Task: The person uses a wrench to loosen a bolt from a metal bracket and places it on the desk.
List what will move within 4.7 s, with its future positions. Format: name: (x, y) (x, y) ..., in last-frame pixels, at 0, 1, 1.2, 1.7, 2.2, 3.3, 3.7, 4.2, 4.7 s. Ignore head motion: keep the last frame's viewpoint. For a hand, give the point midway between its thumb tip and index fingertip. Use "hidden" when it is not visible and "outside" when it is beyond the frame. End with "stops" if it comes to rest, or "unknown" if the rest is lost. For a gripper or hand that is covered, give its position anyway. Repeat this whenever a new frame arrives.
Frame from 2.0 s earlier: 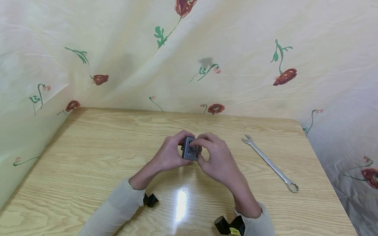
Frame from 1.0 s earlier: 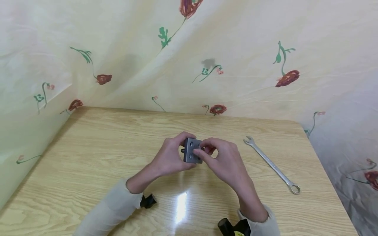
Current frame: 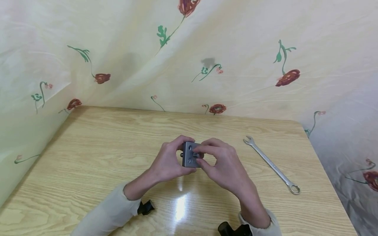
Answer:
right hand: (201, 157) (206, 150) (205, 153) (202, 153) (202, 154) (203, 152) (202, 151) (200, 152) (201, 155)

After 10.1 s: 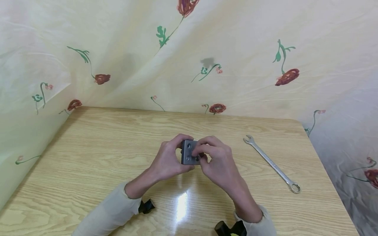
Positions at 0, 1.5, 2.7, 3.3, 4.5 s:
right hand: (205, 156) (201, 149) (203, 155) (205, 146) (201, 152)

